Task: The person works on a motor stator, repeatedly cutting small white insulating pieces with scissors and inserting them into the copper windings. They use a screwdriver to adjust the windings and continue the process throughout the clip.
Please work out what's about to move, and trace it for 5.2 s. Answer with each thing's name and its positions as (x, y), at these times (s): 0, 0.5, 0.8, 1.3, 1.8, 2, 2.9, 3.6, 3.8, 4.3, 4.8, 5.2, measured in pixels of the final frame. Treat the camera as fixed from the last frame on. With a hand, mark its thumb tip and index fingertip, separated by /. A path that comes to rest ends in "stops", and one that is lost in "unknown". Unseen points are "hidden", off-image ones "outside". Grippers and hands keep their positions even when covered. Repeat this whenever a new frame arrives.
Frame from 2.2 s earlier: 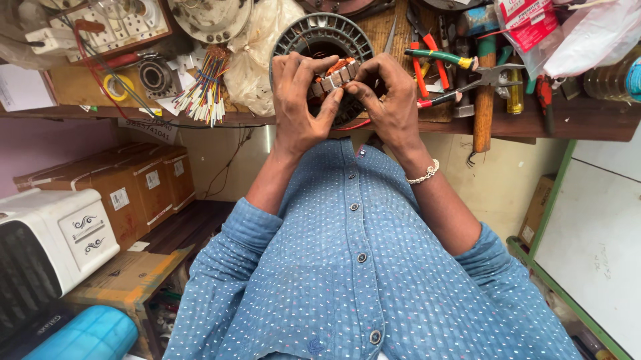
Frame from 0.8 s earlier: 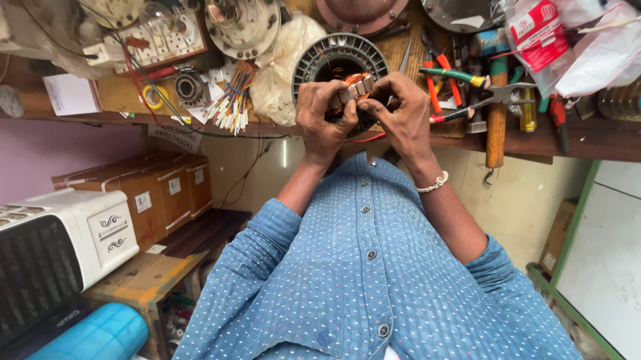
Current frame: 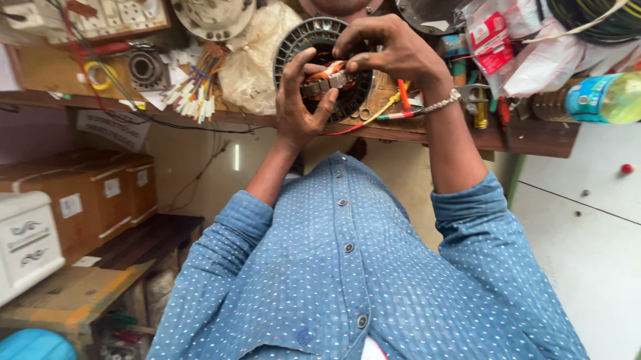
left hand: (333, 91)/(306, 50) (326, 92)/(302, 57) (329, 92)/(306, 60) (335, 93)/(326, 55) (336, 87)/(327, 59) (332, 86)/(315, 44) (325, 87)/(309, 35) (336, 85)/(326, 42) (334, 85)/(324, 43) (332, 85)/(333, 48) (327, 86)/(330, 50) (338, 89)/(327, 33)
right hand: (348, 71)/(343, 55) (328, 70)/(337, 64) (329, 65)/(338, 65) (343, 105)/(341, 52) (337, 93)/(339, 57) (363, 90)/(350, 42) (335, 85)/(335, 40) (343, 102)/(336, 81) (347, 100)/(340, 83) (356, 97)/(343, 81) (352, 99)/(341, 89) (366, 113)/(375, 106)

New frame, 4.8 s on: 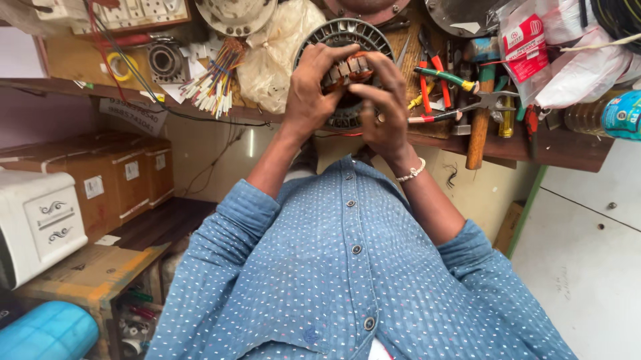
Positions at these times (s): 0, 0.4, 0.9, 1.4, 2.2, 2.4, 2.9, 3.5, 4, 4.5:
metal scissors: (400, 58) (400, 58) hidden hidden hidden hidden hidden (462, 104) (386, 145) (357, 152)
small white insulating piece: hidden hidden hidden hidden hidden hidden (254, 60) (298, 45) (371, 86) (350, 92)
left hand: (346, 80)/(352, 43) (357, 84)/(351, 26) (268, 74)/(260, 66) (284, 85)/(283, 66) (282, 74)/(283, 63) (278, 59)/(270, 56) (253, 60)/(252, 44) (289, 44)/(292, 31) (367, 83)/(371, 72) (345, 84)/(350, 79)
right hand: (372, 95)/(361, 84) (383, 108)/(394, 102) (374, 115)/(383, 111) (377, 118)/(383, 112) (387, 102)/(398, 106) (389, 104)/(401, 104) (398, 107)/(410, 109) (428, 144)/(433, 127) (361, 197)/(351, 154) (351, 204)/(338, 165)

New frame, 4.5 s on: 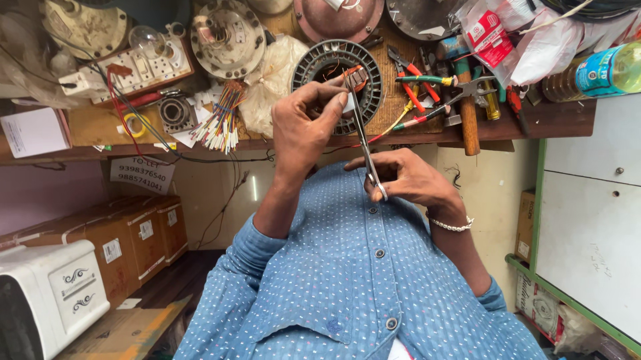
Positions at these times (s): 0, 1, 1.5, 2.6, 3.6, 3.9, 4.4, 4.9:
metal scissors: (363, 140) (383, 87) (379, 77) stops
small white insulating piece: (348, 102) (327, 124) (346, 137) (349, 140) (351, 131) (352, 131) (352, 136) (349, 147)
left hand: (342, 96)/(345, 92) (316, 119)/(323, 121) (337, 138)/(336, 138) (346, 143)/(344, 142) (351, 137)/(345, 116) (348, 138)/(343, 100) (346, 139)/(345, 135) (346, 150)/(345, 145)
right hand: (367, 201)/(349, 171) (383, 113)/(396, 102) (352, 143)/(354, 126) (356, 139)/(357, 131) (358, 136)/(356, 124) (357, 132)/(361, 123) (358, 134)/(364, 129) (350, 150)/(358, 146)

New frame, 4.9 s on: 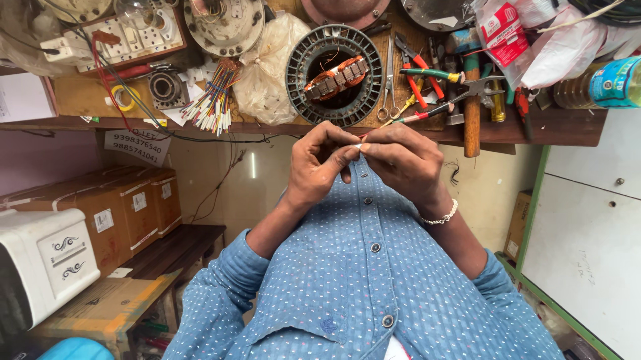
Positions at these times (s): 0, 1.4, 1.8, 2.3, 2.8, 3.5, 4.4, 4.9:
small white insulating piece: (358, 146) (368, 141) (363, 144) (358, 142) (359, 115) (361, 81) (347, 84) (344, 84)
left hand: (355, 149)/(354, 143) (363, 155)/(367, 134) (363, 152)/(363, 139) (352, 144)/(349, 143) (355, 134)/(332, 77) (342, 91)/(329, 46) (342, 93)/(343, 62) (343, 90)/(342, 60)
right hand: (359, 149)/(368, 147) (374, 141)/(374, 138) (372, 141)/(372, 143) (365, 141)/(364, 142) (414, 110)/(406, 102) (368, 83)/(370, 75) (360, 81)/(354, 72) (358, 88)/(349, 85)

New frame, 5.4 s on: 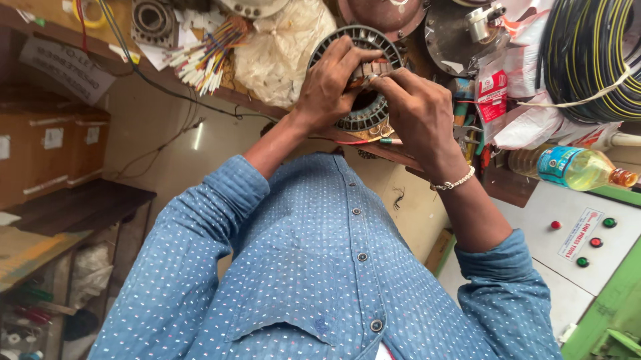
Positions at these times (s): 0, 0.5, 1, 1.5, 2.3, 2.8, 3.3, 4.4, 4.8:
copper-wound motor stator: (367, 75) (366, 75) (374, 77) (370, 82) (371, 85) (370, 87) (367, 83) (371, 69) (382, 84)
small white insulating piece: (373, 78) (372, 78) (379, 81) (373, 91) (376, 94) hidden hidden hidden hidden
left hand: (363, 79)/(375, 49) (366, 81)/(377, 48) (366, 88)/(381, 56) (361, 92)/(379, 61) (375, 99)/(383, 63) (373, 104)/(375, 75) (373, 97)/(366, 63) (372, 86)/(362, 27) (382, 97)/(383, 70)
right hand: (388, 90)/(376, 79) (374, 85)/(381, 70) (379, 86)/(383, 87) (378, 99)/(384, 90) (381, 97)/(391, 89) (386, 97)/(390, 92) (395, 94)/(395, 87) (413, 83)/(408, 77) (383, 94)/(388, 85)

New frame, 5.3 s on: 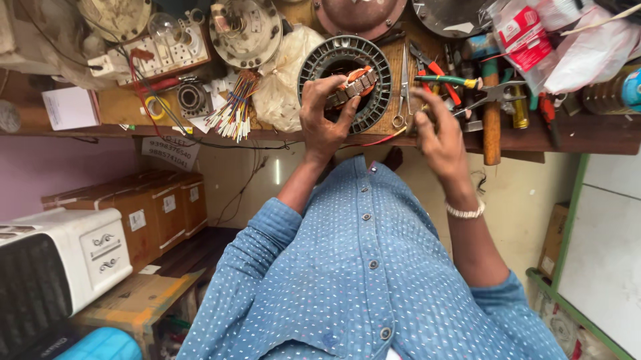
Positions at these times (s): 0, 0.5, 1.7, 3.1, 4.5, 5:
copper-wound motor stator: (352, 87) (363, 94) (373, 93) (372, 92) (356, 96) (352, 97)
green-handled screwdriver: hidden (388, 128) (392, 130) (381, 127) (412, 107) (433, 98)
left hand: (355, 98)/(341, 79) (365, 106)/(357, 90) (373, 111)/(368, 85) (375, 111)/(367, 84) (365, 109)/(340, 75) (363, 115)/(347, 66)
right hand: (415, 114)/(417, 92) (381, 133)/(383, 111) (381, 133)/(389, 111) (388, 124)/(376, 122) (409, 104)/(404, 99) (431, 102)/(424, 97)

